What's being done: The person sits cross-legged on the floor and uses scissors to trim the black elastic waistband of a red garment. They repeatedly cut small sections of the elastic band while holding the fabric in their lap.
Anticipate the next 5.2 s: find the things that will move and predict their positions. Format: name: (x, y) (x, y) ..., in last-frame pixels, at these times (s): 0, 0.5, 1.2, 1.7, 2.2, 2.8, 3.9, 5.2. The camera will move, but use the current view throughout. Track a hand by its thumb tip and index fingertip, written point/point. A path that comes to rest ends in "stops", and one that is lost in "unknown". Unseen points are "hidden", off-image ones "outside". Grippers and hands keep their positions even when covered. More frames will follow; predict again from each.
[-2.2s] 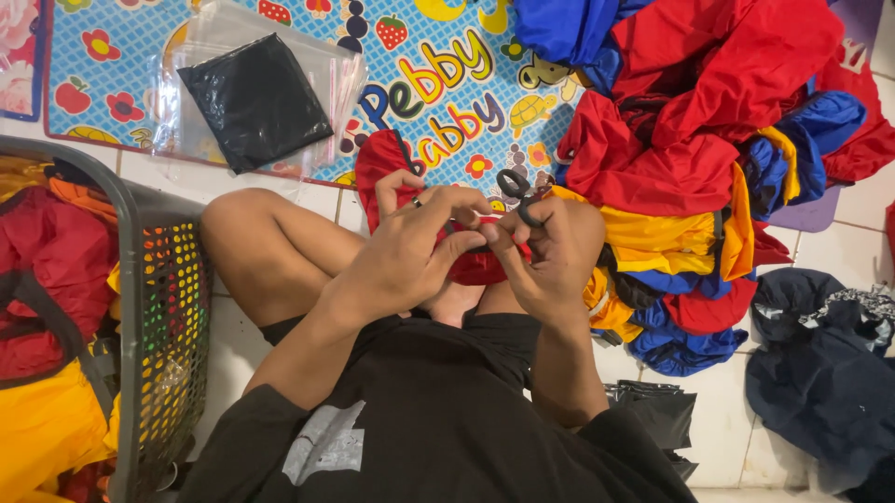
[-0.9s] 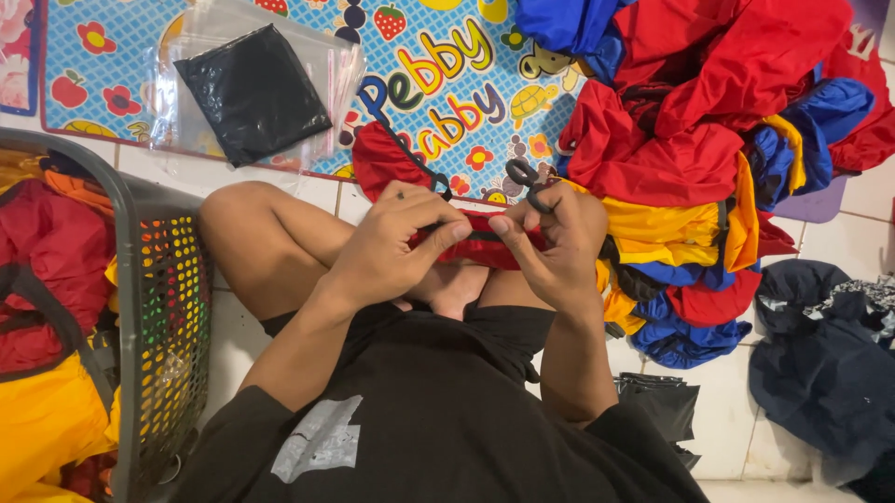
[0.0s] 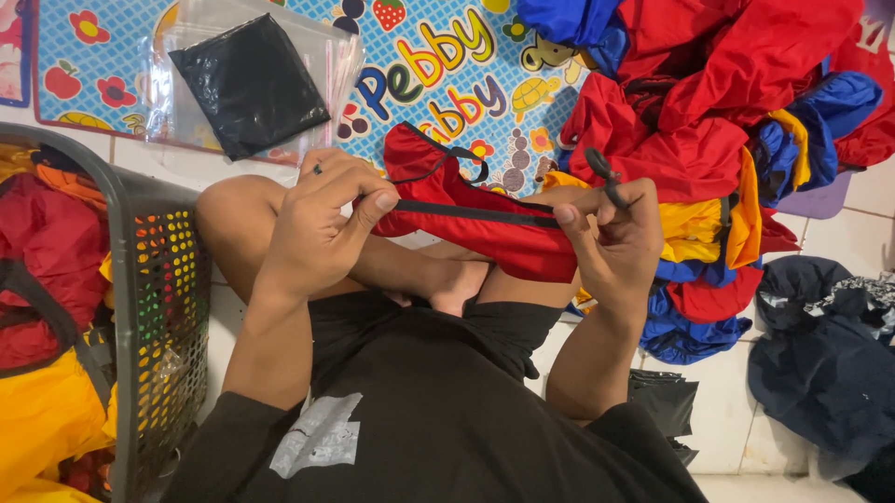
red garment with black elastic trim: (468, 212) (478, 215) (470, 208) (467, 223) (469, 223) (470, 207) (484, 217) (492, 227)
black-handled scissors: (608, 182) (592, 184) (525, 183) (586, 183) (586, 187) (523, 188) (589, 188) (617, 185)
left hand: (396, 188)/(400, 206) (408, 188)/(406, 205) (460, 218)/(448, 237) (423, 219)/(401, 250) (430, 220)/(407, 254) (479, 224)/(474, 227) (438, 220)/(426, 229) (405, 194)/(393, 221)
right hand: (571, 206)/(601, 220) (560, 212)/(588, 223) (497, 218)/(522, 214) (548, 218)/(579, 222) (553, 218)/(581, 228) (495, 220)/(515, 222) (545, 213)/(583, 229) (575, 209)/(608, 222)

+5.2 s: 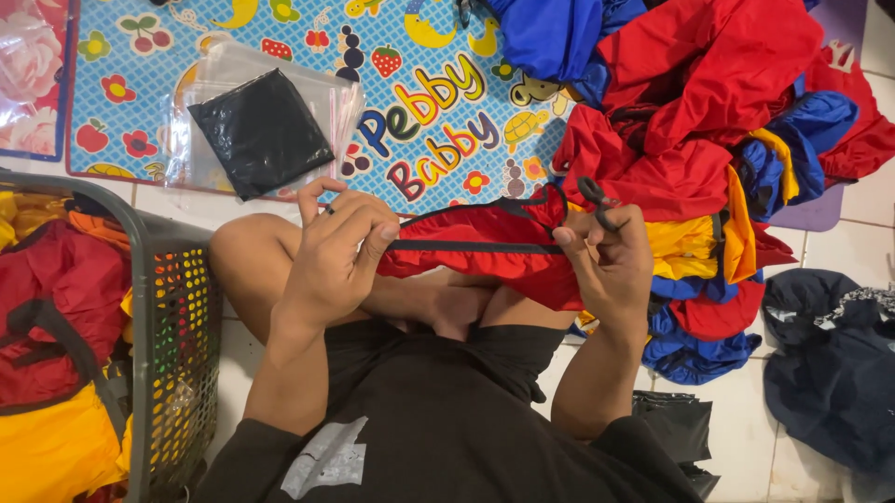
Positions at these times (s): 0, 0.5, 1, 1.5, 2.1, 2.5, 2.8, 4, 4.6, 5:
red garment with black elastic trim: (482, 247) (466, 253) (474, 261) (476, 249) (466, 259) (475, 266) (449, 253) (448, 252) (460, 271) (463, 271)
black-handled scissors: (598, 204) (536, 203) (520, 209) (584, 207) (527, 217) (530, 198) (555, 202) (587, 216) (532, 224) (541, 209)
left hand: (398, 219)/(390, 245) (426, 215)/(415, 235) (448, 238)/(435, 253) (417, 242)/(407, 258) (436, 243)/(419, 261) (462, 243)/(462, 263) (431, 225)/(438, 257) (369, 247)/(372, 268) (430, 238)/(422, 249) (453, 270)/(451, 257)
right hand: (562, 228)/(594, 239) (505, 232)/(534, 235) (494, 240)/(518, 234) (547, 235)/(581, 240) (502, 246)/(530, 245) (484, 226)/(509, 230) (525, 209)/(535, 216) (545, 260)/(593, 254) (499, 258)/(534, 263) (494, 263)/(531, 257)

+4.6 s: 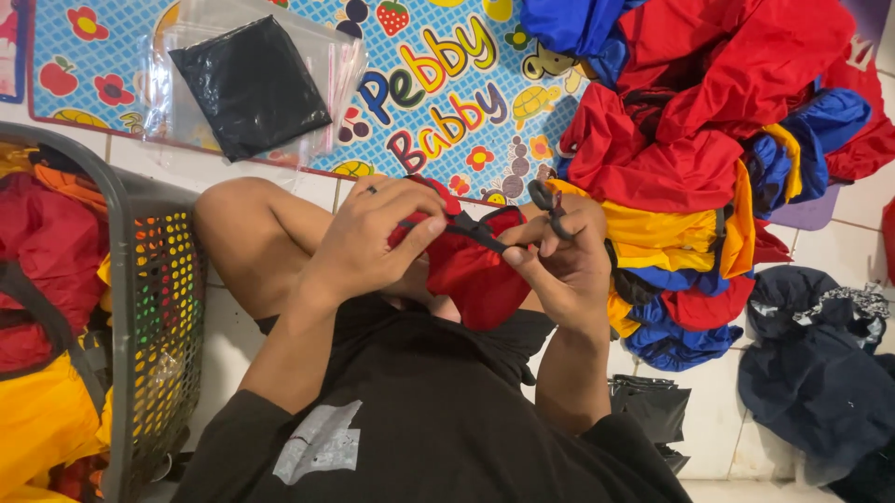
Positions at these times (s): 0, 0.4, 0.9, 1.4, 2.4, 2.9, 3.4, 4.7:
red garment with black elastic trim: (473, 256) (475, 255) (459, 249) (467, 263) (441, 228) (450, 255) (443, 257) (442, 273)
black-handled scissors: (552, 210) (563, 195) (547, 207) (550, 208) (541, 202) (522, 274) (500, 276) (494, 271)
left hand: (445, 219)/(434, 229) (465, 253)/(463, 239) (482, 258)/(483, 226) (475, 261)/(483, 255) (454, 232)/(464, 225) (450, 238)/(435, 226) (459, 244)/(455, 229) (454, 242)/(404, 229)
right hand: (514, 244)/(551, 251) (508, 249)/(549, 245) (496, 250)/(538, 245) (501, 256)/(545, 249) (523, 210)/(503, 222) (500, 310)/(529, 286) (493, 311)/(517, 295) (491, 294)/(516, 288)

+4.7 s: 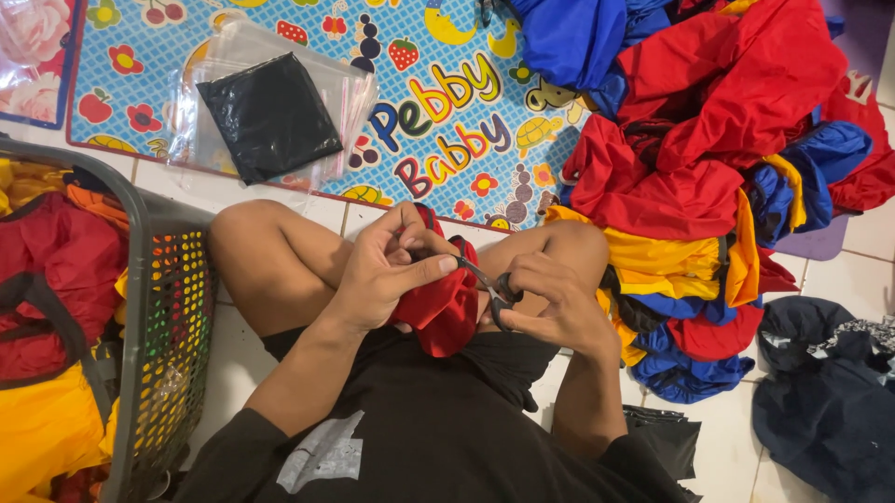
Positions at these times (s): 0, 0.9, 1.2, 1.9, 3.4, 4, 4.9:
red garment with black elastic trim: (442, 291) (457, 276) (447, 306) (436, 314) (424, 291) (398, 227) (424, 246)
black-handled scissors: (494, 291) (517, 291) (500, 286) (488, 284) stops
left hand: (454, 260)/(407, 248) (447, 257)/(413, 249) (455, 267)/(417, 259) (446, 264)/(398, 263) (445, 261)/(390, 281) (446, 256)/(406, 301) (439, 256)/(403, 303)
right hand: (490, 313)/(514, 308) (504, 310)/(518, 288) (491, 313)/(521, 295) (484, 309)/(510, 289) (494, 307)/(518, 299) (493, 311)/(522, 303) (489, 310)/(516, 307)

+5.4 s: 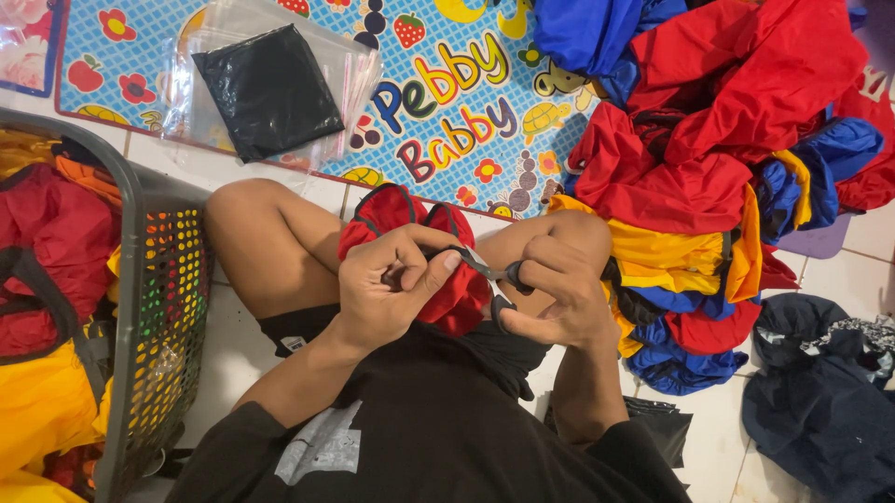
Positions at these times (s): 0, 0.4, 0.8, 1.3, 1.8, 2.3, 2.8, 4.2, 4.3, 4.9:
red garment with black elastic trim: (427, 249) (434, 259) (426, 259) (437, 263) (435, 234) (450, 262) (448, 246) (492, 274) (493, 275) (487, 265)
black-handled scissors: (494, 278) (492, 280) (493, 277) (553, 207) (520, 205) (542, 218) (546, 216) (644, 211) stops
left hand: (451, 255)/(409, 295) (451, 255)/(405, 292) (444, 249)/(397, 279) (454, 253)/(417, 282) (455, 251)/(445, 235) (452, 242)/(458, 235) (463, 254)/(463, 243) (438, 243)/(437, 268) (434, 239)/(434, 266) (422, 218)/(418, 256)
right hand: (491, 299)/(520, 295) (488, 303)/(518, 299) (488, 291)/(521, 292) (536, 225)/(505, 211) (469, 278)/(505, 230) (494, 264)/(526, 259) (491, 253)/(523, 258) (603, 223)/(626, 235) (609, 223)/(633, 236) (610, 224)/(630, 234)

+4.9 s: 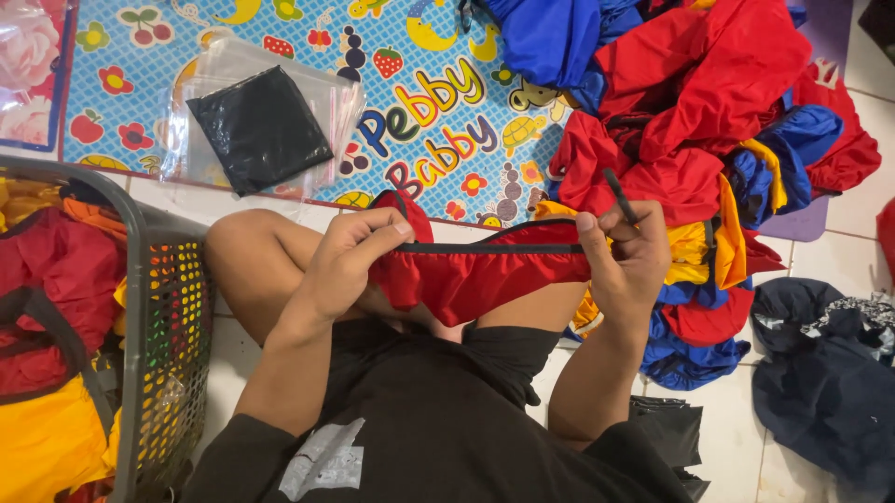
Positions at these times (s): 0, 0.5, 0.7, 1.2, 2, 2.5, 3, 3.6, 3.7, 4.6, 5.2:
red garment with black elastic trim: (473, 265) (461, 263) (460, 262) (468, 262) (474, 264) (481, 270) (460, 273) (458, 263) (462, 262) (467, 252) (448, 246)
black-handled scissors: (621, 198) (628, 197) (636, 197) (588, 209) (590, 212) (630, 210) (567, 209) (521, 207) (536, 204) (560, 204) (519, 214)
left hand: (404, 224)/(404, 262) (376, 209)/(375, 240) (371, 205)/(370, 236) (405, 211)/(417, 221) (438, 226)/(422, 253) (425, 228)/(413, 261) (413, 229)/(405, 267) (466, 241)/(458, 256) (457, 233)/(448, 249) (462, 266)/(435, 265) (474, 246)/(467, 260)
right hand: (589, 216)/(609, 224) (596, 214)/(615, 224) (603, 212)/(623, 222) (557, 228)/(577, 233) (560, 239)/(577, 234) (594, 233)/(623, 241) (540, 237)/(563, 241) (493, 240)/(514, 238) (504, 234)/(525, 232) (530, 232)/(551, 234) (496, 249)/(515, 244)

